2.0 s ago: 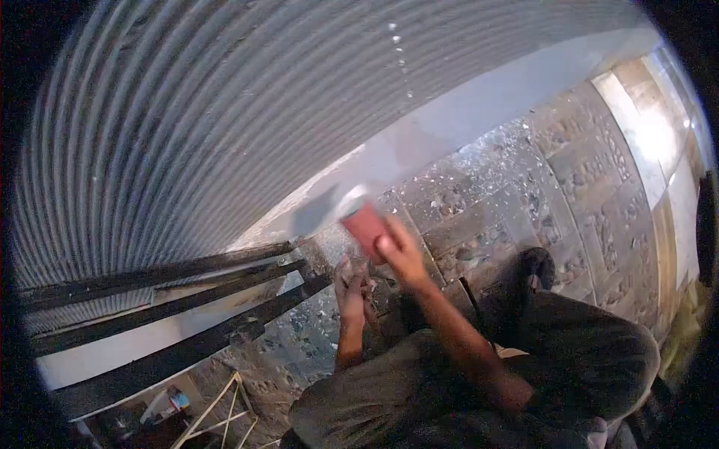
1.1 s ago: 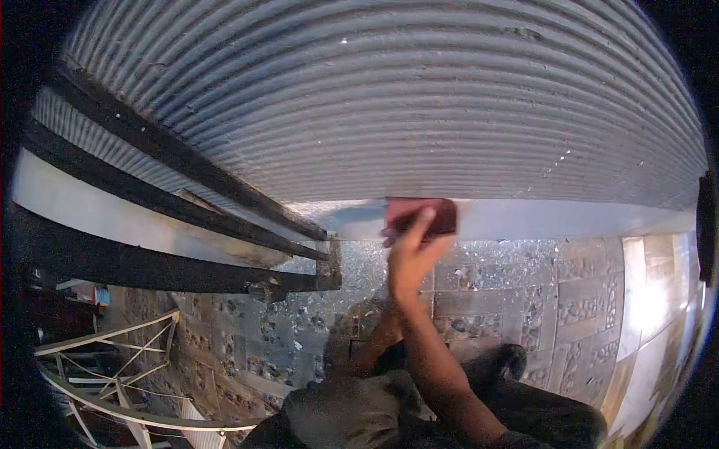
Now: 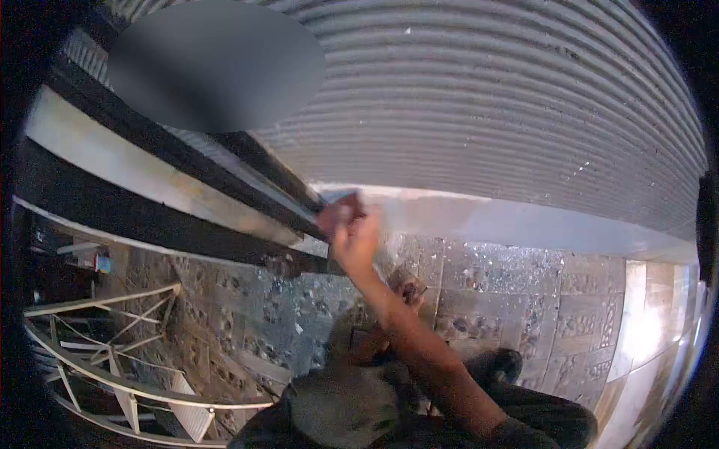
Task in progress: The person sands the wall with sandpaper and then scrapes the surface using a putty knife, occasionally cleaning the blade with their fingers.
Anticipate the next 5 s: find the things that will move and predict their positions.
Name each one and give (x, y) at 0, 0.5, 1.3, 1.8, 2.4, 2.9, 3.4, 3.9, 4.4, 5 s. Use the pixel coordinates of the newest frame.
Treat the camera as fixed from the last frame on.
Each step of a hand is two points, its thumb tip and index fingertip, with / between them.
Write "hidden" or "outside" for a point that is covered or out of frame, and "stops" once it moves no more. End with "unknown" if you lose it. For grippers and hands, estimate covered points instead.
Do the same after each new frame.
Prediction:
reddish-brown sandpaper: (340, 214) (363, 221) (489, 226) (480, 221) (450, 246) (454, 248) (468, 251) (472, 254) (477, 255) (479, 257)
left hand: (422, 304)/(417, 285) (417, 307)/(413, 289) (427, 304)/(420, 283) (416, 313)/(413, 303) (428, 303)/(424, 286) stops
right hand: (354, 207)/(368, 200) (358, 230)/(373, 216) (499, 220)/(490, 220) (484, 215)/(470, 215) (454, 242)/(458, 236) (460, 247)/(460, 240) (462, 245)/(467, 236) (469, 244)/(473, 234) (476, 245)/(479, 242) (481, 245)/(478, 245)

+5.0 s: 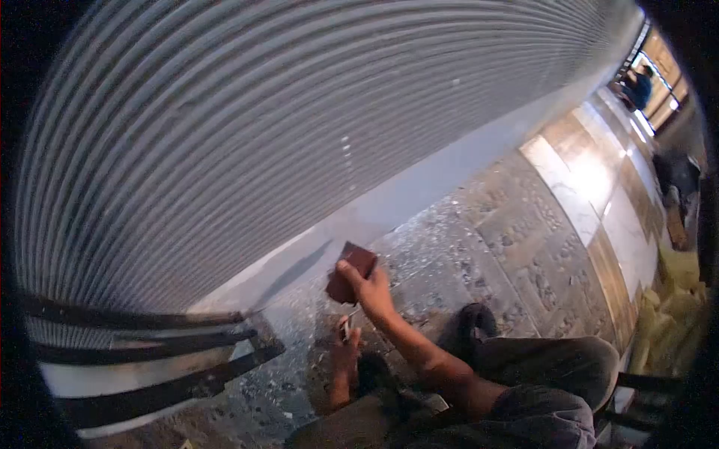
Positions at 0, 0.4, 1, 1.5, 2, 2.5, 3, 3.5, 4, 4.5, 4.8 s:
reddish-brown sandpaper: (352, 273) (353, 266) (369, 260) (345, 272) (351, 269) (371, 259) (361, 266) (361, 266) (355, 267) (410, 218) (434, 248)
metal putty knife: (345, 331) (342, 331) (346, 332) (344, 332) (347, 326) (344, 326) (346, 326) (345, 327) (341, 330) (310, 319) (296, 319)
left hand: (356, 329)/(345, 319) (353, 328)/(343, 319) (354, 329)/(345, 319) (354, 330)/(341, 318) (356, 329)/(343, 318) (353, 326)/(342, 314) (355, 327)/(345, 317) (353, 331)/(337, 318) (350, 330)/(331, 318) (320, 313)/(308, 297) (302, 315)/(290, 299)
right hand: (343, 263)/(345, 263) (350, 258)/(357, 256) (364, 250)/(365, 247) (345, 264)/(330, 265) (352, 253)/(350, 251) (367, 249)/(367, 245) (355, 253)/(357, 252) (356, 252)/(356, 252) (347, 262)/(349, 255) (410, 208)/(415, 210) (419, 239)/(439, 225)

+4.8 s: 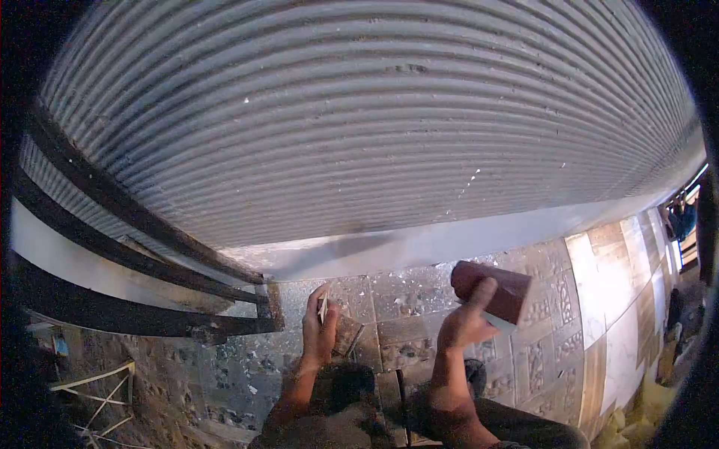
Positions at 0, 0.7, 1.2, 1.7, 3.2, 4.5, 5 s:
reddish-brown sandpaper: (492, 292) (515, 306) (384, 302) (385, 308) hidden (365, 295) (365, 295)
metal putty knife: (324, 306) (326, 309) (335, 322) (348, 320) (281, 280) (265, 272) (254, 278)
left hand: (335, 306)/(325, 286) (331, 307)/(329, 291) (323, 309)/(338, 303) (335, 304)/(353, 299) (265, 276)/(294, 264) (259, 281)/(292, 272) (249, 285)/(275, 264)
right hand: (487, 279)/(500, 275) (504, 298)/(516, 280) (369, 306)/(381, 284) (355, 342)/(350, 315) (285, 324)/(291, 311) (261, 339)/(250, 327) (257, 348)/(262, 330)

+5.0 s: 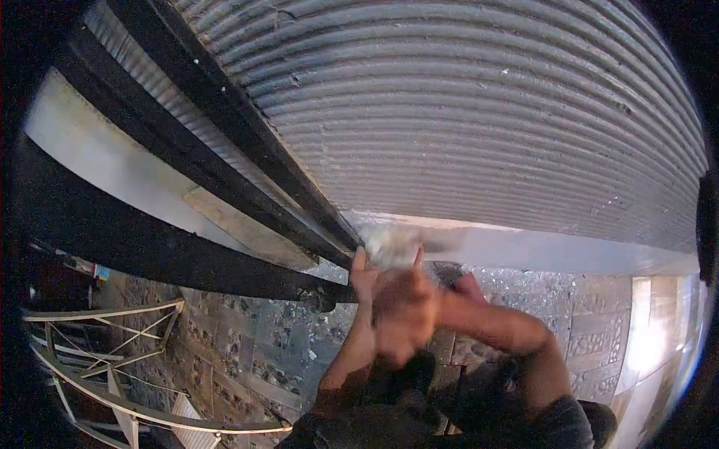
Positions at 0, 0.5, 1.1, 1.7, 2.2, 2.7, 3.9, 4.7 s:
metal putty knife: (391, 249) (387, 254) (392, 249) (409, 239) (423, 260) (441, 267) (455, 271) (500, 244)
left hand: (355, 252)/(390, 237) (371, 249)/(406, 245) (358, 260)/(393, 236) (355, 251)/(390, 243) (359, 250)/(400, 240) (363, 253)/(403, 239) (405, 269)/(426, 265) (439, 281)/(448, 281)
right hand: (377, 324)/(384, 306) (366, 352)/(367, 323) (366, 323)/(374, 305) (384, 326)/(385, 301) (414, 358)/(421, 340) (426, 344)/(441, 333) (428, 353)/(437, 333) (475, 357)/(481, 334)

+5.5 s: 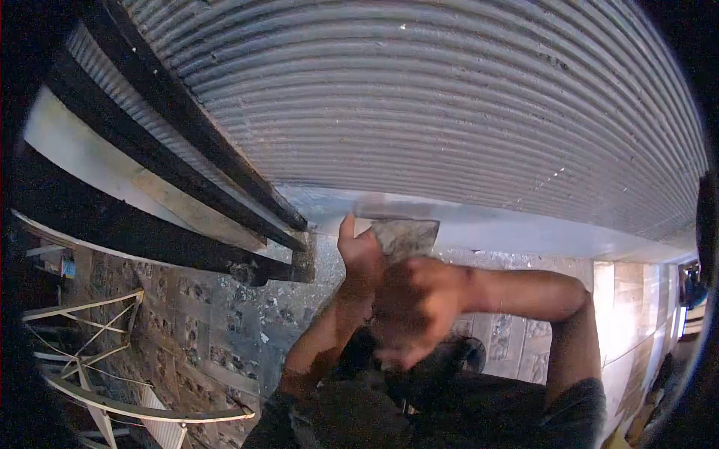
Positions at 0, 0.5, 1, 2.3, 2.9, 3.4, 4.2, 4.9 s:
metal putty knife: (403, 240) (414, 217) (402, 252) (396, 248) (422, 223) (423, 239) (431, 238) (435, 216)
left hand: (349, 211)/(395, 208) (342, 210)/(395, 215) (347, 213)/(399, 217) (390, 225)/(380, 209) (343, 207)/(400, 215) (344, 210)/(398, 218) stops
right hand: (390, 329)/(392, 311) (398, 295)/(389, 286) (389, 336)/(385, 325) (382, 336)/(384, 323) (401, 280)/(406, 279) (391, 321)/(406, 308) (394, 327)/(417, 299) (409, 317)/(420, 297)

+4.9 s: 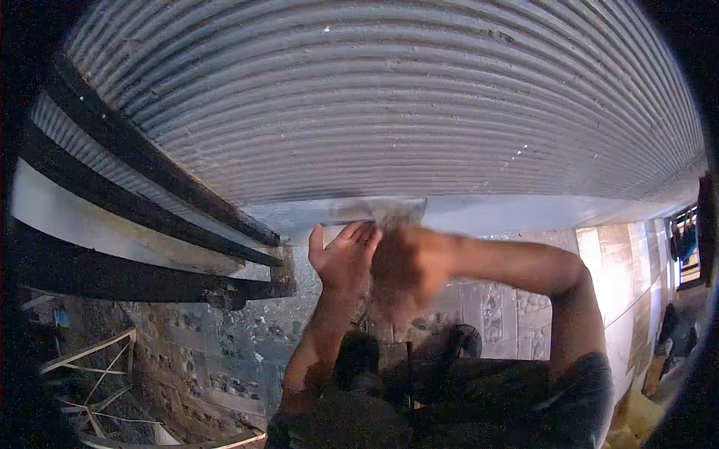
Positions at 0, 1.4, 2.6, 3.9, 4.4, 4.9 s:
metal putty knife: (399, 213) (374, 237) (366, 218) (396, 217) (404, 235) (408, 218)
right hand: (389, 319)/(397, 297) (371, 311)/(369, 301) (358, 302)/(372, 289) (376, 300)/(384, 290) (391, 328)/(398, 315) (397, 294)/(399, 282)

